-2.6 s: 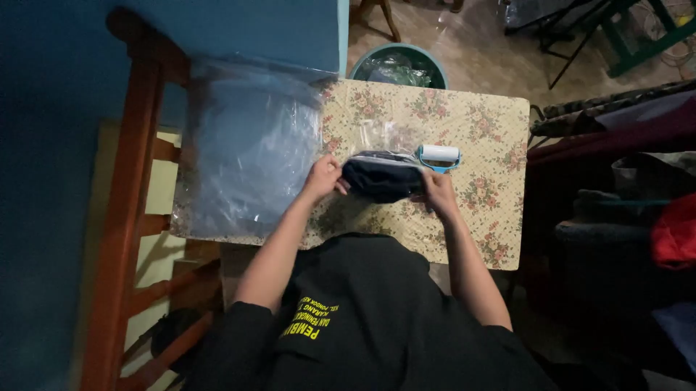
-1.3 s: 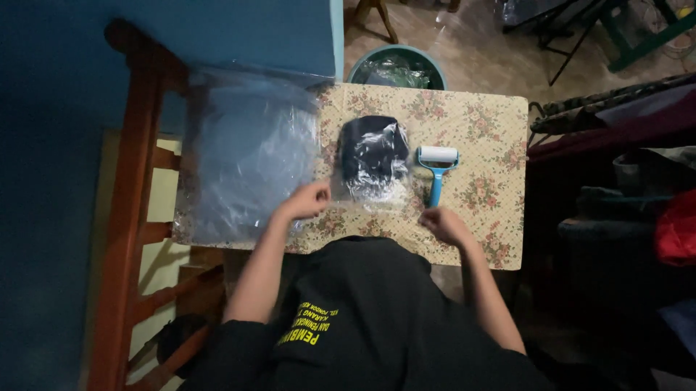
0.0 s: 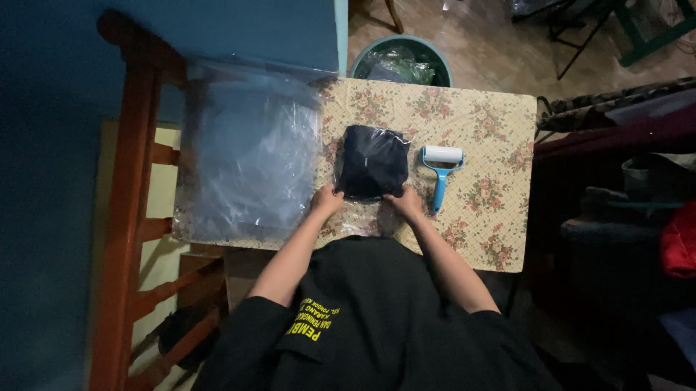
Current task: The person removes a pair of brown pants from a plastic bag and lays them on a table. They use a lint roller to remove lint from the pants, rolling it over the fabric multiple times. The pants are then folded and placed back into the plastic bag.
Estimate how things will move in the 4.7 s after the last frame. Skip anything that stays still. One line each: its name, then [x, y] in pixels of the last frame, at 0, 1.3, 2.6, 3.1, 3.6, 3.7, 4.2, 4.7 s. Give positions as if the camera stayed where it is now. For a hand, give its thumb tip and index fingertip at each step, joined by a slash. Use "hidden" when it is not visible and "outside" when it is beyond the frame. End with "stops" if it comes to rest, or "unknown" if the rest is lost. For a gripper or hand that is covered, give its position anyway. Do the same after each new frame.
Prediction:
dark folded garment in clear plastic bag: [373, 163] [377, 182] [366, 183] [367, 185] [370, 187] [369, 187] [365, 187] [373, 184]
left hand: [342, 191]/[337, 193] [343, 165]/[347, 165] [334, 165]/[325, 146] [327, 167]/[309, 133] [341, 198]/[341, 176] [343, 199]/[342, 177] [340, 199]/[340, 179] [347, 190]/[343, 192]
right hand: [385, 196]/[397, 190] [424, 173]/[419, 175] [417, 164]/[413, 168] [418, 166]/[415, 173] [416, 179]/[401, 168] [411, 177]/[421, 153] [396, 200]/[390, 181] [399, 142]/[400, 130]

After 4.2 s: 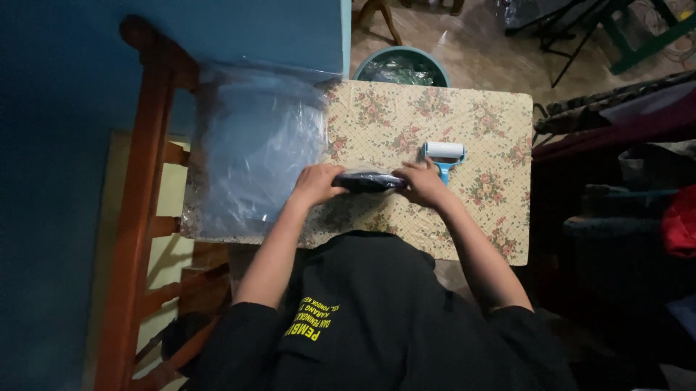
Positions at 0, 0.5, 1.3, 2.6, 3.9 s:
left hand: [344, 193]/[345, 174] [351, 184]/[348, 189] [369, 186]/[364, 162] [369, 183]/[365, 162] [349, 160]/[347, 161]
right hand: [400, 193]/[393, 175] [401, 135]/[401, 124] [367, 188]/[385, 161] [372, 183]/[385, 157] [417, 157]/[414, 165]

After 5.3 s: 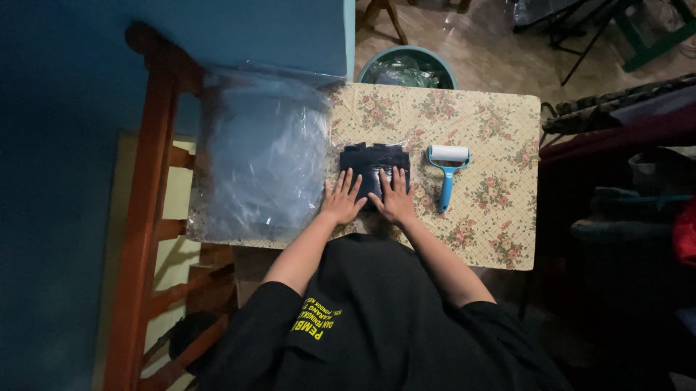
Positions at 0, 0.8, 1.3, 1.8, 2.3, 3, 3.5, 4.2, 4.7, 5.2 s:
dark folded garment in clear plastic bag: [374, 175] [378, 184] [392, 159] [418, 96] [442, 11] [388, 65] stops
left hand: [367, 198]/[362, 175] [357, 184]/[335, 179] [367, 169]/[346, 162] [380, 123]/[374, 118] [391, 36]/[366, 37] [364, 203]/[363, 184] [336, 228]/[333, 222] outside outside outside
right hand: [368, 194]/[381, 170] [394, 190]/[406, 191] [413, 167]/[416, 167] [437, 122]/[439, 124] [457, 63]/[477, 64] [395, 193]/[389, 183] [362, 227]/[354, 205] [273, 383]/[265, 375] outside outside

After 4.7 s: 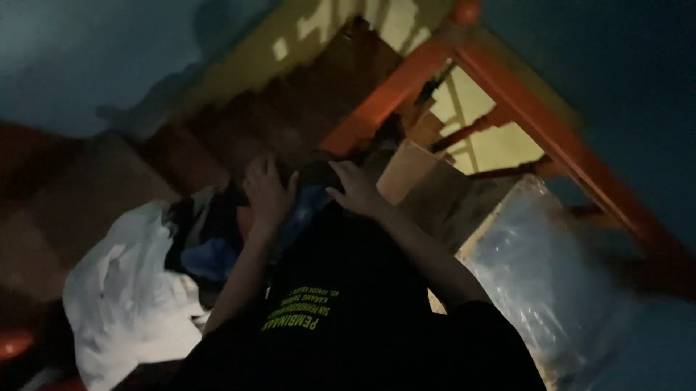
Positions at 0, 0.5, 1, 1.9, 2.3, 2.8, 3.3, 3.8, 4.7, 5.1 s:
brown pants: [313, 175] [313, 167] [322, 156] [564, 187] [617, 374] outside outside outside outside outside
left hand: [298, 174]/[273, 154] [306, 172]/[301, 167] [300, 146]/[305, 156] [454, 116]/[436, 128] [648, 294]/[643, 309] outside [614, 388]/[612, 390] outside outside outside
right hand: [327, 186]/[328, 160] [325, 173]/[326, 149] [341, 147]/[342, 138] [685, 263]/[695, 256] outside outside outside outside outside outside

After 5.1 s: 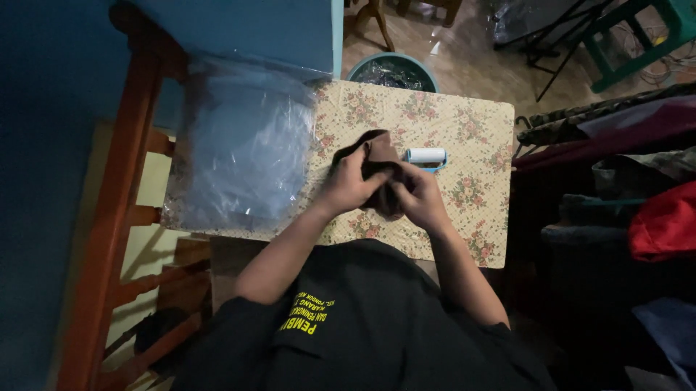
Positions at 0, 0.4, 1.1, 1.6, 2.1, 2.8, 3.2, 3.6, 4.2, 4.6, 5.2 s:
brown pants: [380, 168] [395, 158] [390, 197] [389, 174] [402, 155] [389, 180] [425, 128] [426, 148] [395, 168] [388, 135] [385, 138]
left hand: [390, 175]/[381, 154] [354, 144]/[358, 137] [386, 199]/[386, 186] [351, 137]/[348, 149] [312, 108]/[315, 122] [320, 152]/[312, 160] [235, 78]/[234, 86] [302, 102]/[296, 129] [336, 116]/[341, 125] [370, 156]/[345, 151] [375, 196]/[364, 193]
right hand: [389, 181]/[384, 174] [439, 153]/[435, 160] [379, 211]/[392, 189] [437, 180]/[432, 163] [502, 158]/[501, 150] [477, 205]/[464, 188] [615, 155]/[628, 164] [606, 153]/[598, 134] [474, 144]/[477, 133] [412, 155]/[435, 146] [429, 186]/[437, 192]

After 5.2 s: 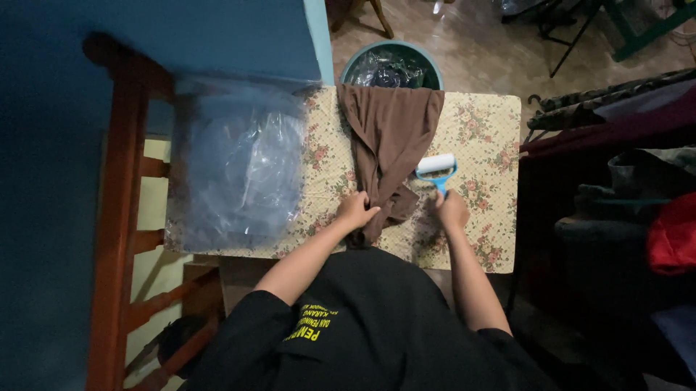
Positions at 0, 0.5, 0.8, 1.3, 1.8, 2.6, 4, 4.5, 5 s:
brown pants: [386, 147] [387, 149] [383, 151] [382, 152] [385, 158] [378, 164] [388, 130] [381, 134] [380, 137]
blue and white lint roller: [438, 179] [459, 174] stops
left hand: [379, 209]/[367, 205] [372, 205]/[366, 209] [371, 207]/[366, 204] [378, 195]/[374, 195] [342, 189]/[330, 183] [308, 208]/[303, 208] [282, 136]/[281, 120] [324, 210]/[313, 201] [312, 214]/[303, 217]
right hand: [436, 192]/[445, 197] [382, 188]/[391, 188] [378, 197]/[381, 199] [384, 202]/[388, 205] [431, 205]/[432, 204] [450, 218]/[450, 209] [529, 164]/[532, 153] [418, 223]/[426, 214] [442, 237]/[443, 237]

